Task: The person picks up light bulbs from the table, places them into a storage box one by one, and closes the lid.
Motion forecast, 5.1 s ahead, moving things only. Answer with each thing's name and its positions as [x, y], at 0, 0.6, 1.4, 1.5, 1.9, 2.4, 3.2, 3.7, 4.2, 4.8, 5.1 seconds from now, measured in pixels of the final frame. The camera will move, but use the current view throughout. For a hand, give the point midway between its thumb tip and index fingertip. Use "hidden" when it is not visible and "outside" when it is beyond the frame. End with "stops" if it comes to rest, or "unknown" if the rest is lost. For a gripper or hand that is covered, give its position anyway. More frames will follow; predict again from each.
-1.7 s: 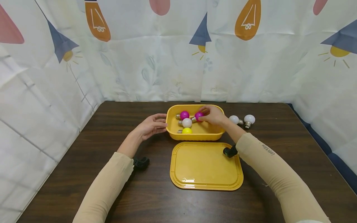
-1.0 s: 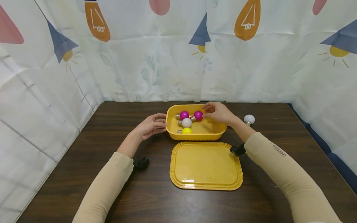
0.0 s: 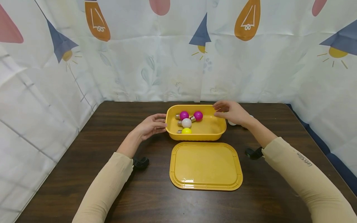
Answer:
right hand: [209, 111] [221, 111] [235, 113] [237, 113] [243, 112] [248, 111] [253, 111] [249, 113] [247, 114] stops

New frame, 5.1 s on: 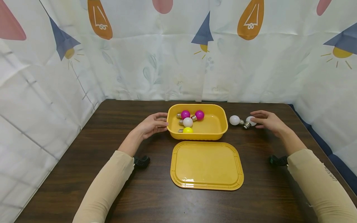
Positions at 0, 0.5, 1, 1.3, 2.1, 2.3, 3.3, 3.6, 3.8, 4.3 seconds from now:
white light bulb: [250, 121] [251, 121] [251, 122] [252, 122] [254, 121] [254, 120] [250, 116] [247, 115] [246, 114] [242, 113]
right hand: [247, 116] [247, 119] [247, 119] [248, 119] [250, 119] [251, 118] [247, 114] [244, 113] [243, 112] [239, 110]

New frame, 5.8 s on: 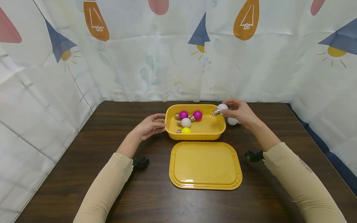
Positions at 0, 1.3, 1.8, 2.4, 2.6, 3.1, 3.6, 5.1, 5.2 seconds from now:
white light bulb: [221, 109] [205, 114] [202, 116] [200, 115] [200, 116] [199, 119] [198, 122] stops
right hand: [218, 107] [201, 113] [197, 116] [195, 115] [195, 115] [194, 119] [193, 121] [196, 117] [197, 115]

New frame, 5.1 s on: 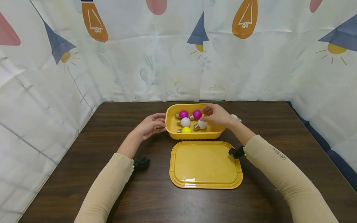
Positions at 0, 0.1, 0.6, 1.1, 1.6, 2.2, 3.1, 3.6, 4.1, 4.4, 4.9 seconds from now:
right hand: [196, 116] [197, 115] [203, 111] [210, 108] [220, 106] [231, 107] [234, 113] [232, 115] [230, 117] stops

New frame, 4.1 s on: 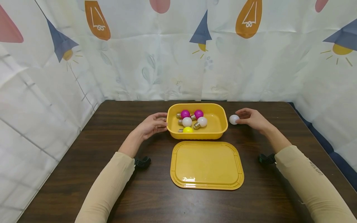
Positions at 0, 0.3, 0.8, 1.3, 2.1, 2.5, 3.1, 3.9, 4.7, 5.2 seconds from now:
white light bulb: [234, 120] [234, 120] [234, 120] [235, 118] [233, 117] [232, 115] [231, 112] [224, 112] [214, 114] [210, 116]
right hand: [232, 118] [231, 118] [230, 119] [231, 117] [230, 115] [229, 114] [228, 110] [220, 111] [210, 113] [205, 115]

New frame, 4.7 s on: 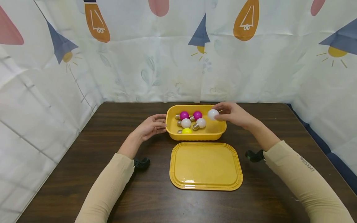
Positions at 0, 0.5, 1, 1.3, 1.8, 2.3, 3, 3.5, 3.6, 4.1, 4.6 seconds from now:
white light bulb: [213, 115] [208, 117] [205, 121] [204, 123] [201, 125] [200, 126] [199, 128] [198, 131] stops
right hand: [209, 114] [203, 117] [200, 121] [198, 122] [195, 124] [194, 126] [194, 127] [194, 128] [194, 128] [198, 124] [206, 122]

